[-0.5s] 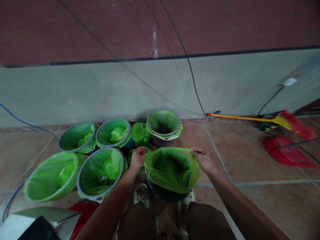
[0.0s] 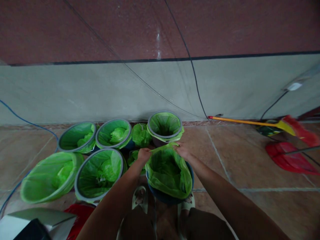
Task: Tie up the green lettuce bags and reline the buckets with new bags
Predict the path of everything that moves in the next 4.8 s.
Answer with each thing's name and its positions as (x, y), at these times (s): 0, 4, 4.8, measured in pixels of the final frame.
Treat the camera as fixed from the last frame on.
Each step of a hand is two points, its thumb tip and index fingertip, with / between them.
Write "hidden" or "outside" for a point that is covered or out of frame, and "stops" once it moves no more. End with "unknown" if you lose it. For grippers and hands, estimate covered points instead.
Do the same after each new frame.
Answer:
green drawstring bag with lettuce: (169, 171) (172, 173) (175, 184)
left hand: (152, 152)/(153, 151) (151, 159)/(151, 160) (174, 150)/(177, 146)
right hand: (172, 147)/(172, 148) (191, 184)/(191, 186) (201, 152)/(195, 152)

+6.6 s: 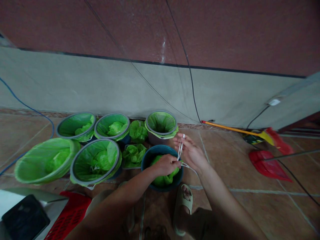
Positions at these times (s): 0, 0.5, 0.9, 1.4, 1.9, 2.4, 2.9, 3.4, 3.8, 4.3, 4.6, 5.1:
green drawstring bag with lettuce: (164, 173) (161, 169) (160, 170) (164, 171) (163, 170) (161, 167) (162, 170) (163, 175) (161, 172) stops
left hand: (181, 164)/(181, 171) (170, 150)/(170, 156) (167, 154)/(172, 155) (174, 151)/(181, 151) (174, 150)/(178, 151) (161, 147)/(163, 150) (175, 147)/(170, 153) (176, 163)/(176, 168) (171, 153)/(170, 161) (169, 153)/(172, 154) (169, 150)/(174, 149) (167, 153)/(167, 155)
right hand: (180, 139)/(178, 136) (174, 150)/(174, 144) (184, 146)/(185, 148) (178, 146)/(175, 146) (174, 149)/(175, 152) (186, 148)/(190, 156) (184, 143)/(180, 152) (174, 148)/(172, 153) (171, 152)/(170, 155) (174, 159)/(176, 164) (175, 151)/(172, 153) (176, 156)/(175, 159)

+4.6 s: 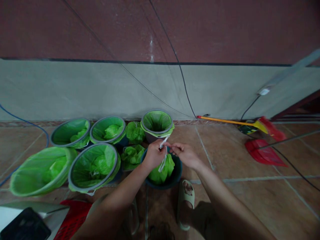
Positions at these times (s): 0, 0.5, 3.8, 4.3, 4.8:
green drawstring bag with lettuce: (162, 170) (161, 169) hidden (134, 126) (134, 126)
empty green plastic bag: (132, 156) (132, 156) (132, 156) (129, 151) (125, 145)
left hand: (165, 148)/(170, 147) (164, 151)/(165, 153) (136, 136)/(138, 134) unknown
right hand: (171, 148)/(168, 151) (173, 153)/(172, 157) unknown

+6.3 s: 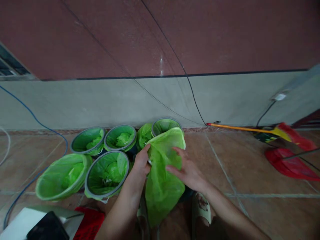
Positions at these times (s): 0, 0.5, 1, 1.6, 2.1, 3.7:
empty green plastic bag: (164, 173) (180, 169) (169, 163) (186, 181) (181, 180) (160, 150)
left hand: (152, 145)/(157, 146) (144, 146)/(146, 146) (119, 136)/(130, 139) (191, 185)/(192, 173) (169, 159)/(172, 157) (115, 146)/(116, 143)
right hand: (170, 164)/(174, 148) (196, 147)/(196, 148) unknown

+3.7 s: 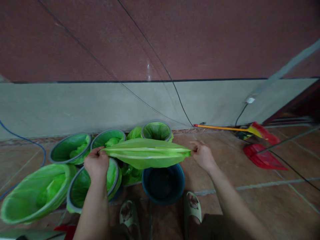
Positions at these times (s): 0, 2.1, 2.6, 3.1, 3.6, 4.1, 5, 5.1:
empty green plastic bag: (147, 153) (157, 158) (159, 167) (141, 163) (139, 181) (146, 168) (153, 165) (153, 166)
left hand: (103, 152)/(104, 149) (143, 168)/(146, 169) (147, 169)/(147, 167) (140, 176)/(140, 162) unknown
right hand: (192, 152)/(187, 143) (183, 182)/(183, 182) (166, 215)/(167, 215) (171, 150)/(170, 149) (171, 152)/(166, 144) (185, 145)/(184, 139) (195, 146)/(192, 142) (194, 147)/(191, 143)

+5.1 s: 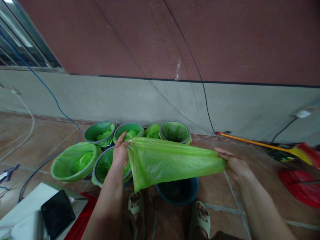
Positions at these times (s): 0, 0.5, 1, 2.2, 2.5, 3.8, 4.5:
empty green plastic bag: (170, 163) (172, 158) (170, 154) (167, 174) (175, 173) (184, 178) (180, 190)
left hand: (131, 142)/(127, 133) (141, 151)/(140, 139) (133, 143)/(131, 143) (156, 146)/(154, 147) (169, 147)/(166, 148) (167, 167)/(171, 166) (170, 183)/(171, 187)
right hand: (218, 154)/(214, 149) (213, 161)/(210, 149) (219, 154)/(218, 153) (192, 175)/(190, 168) (194, 173)/(192, 167) unknown

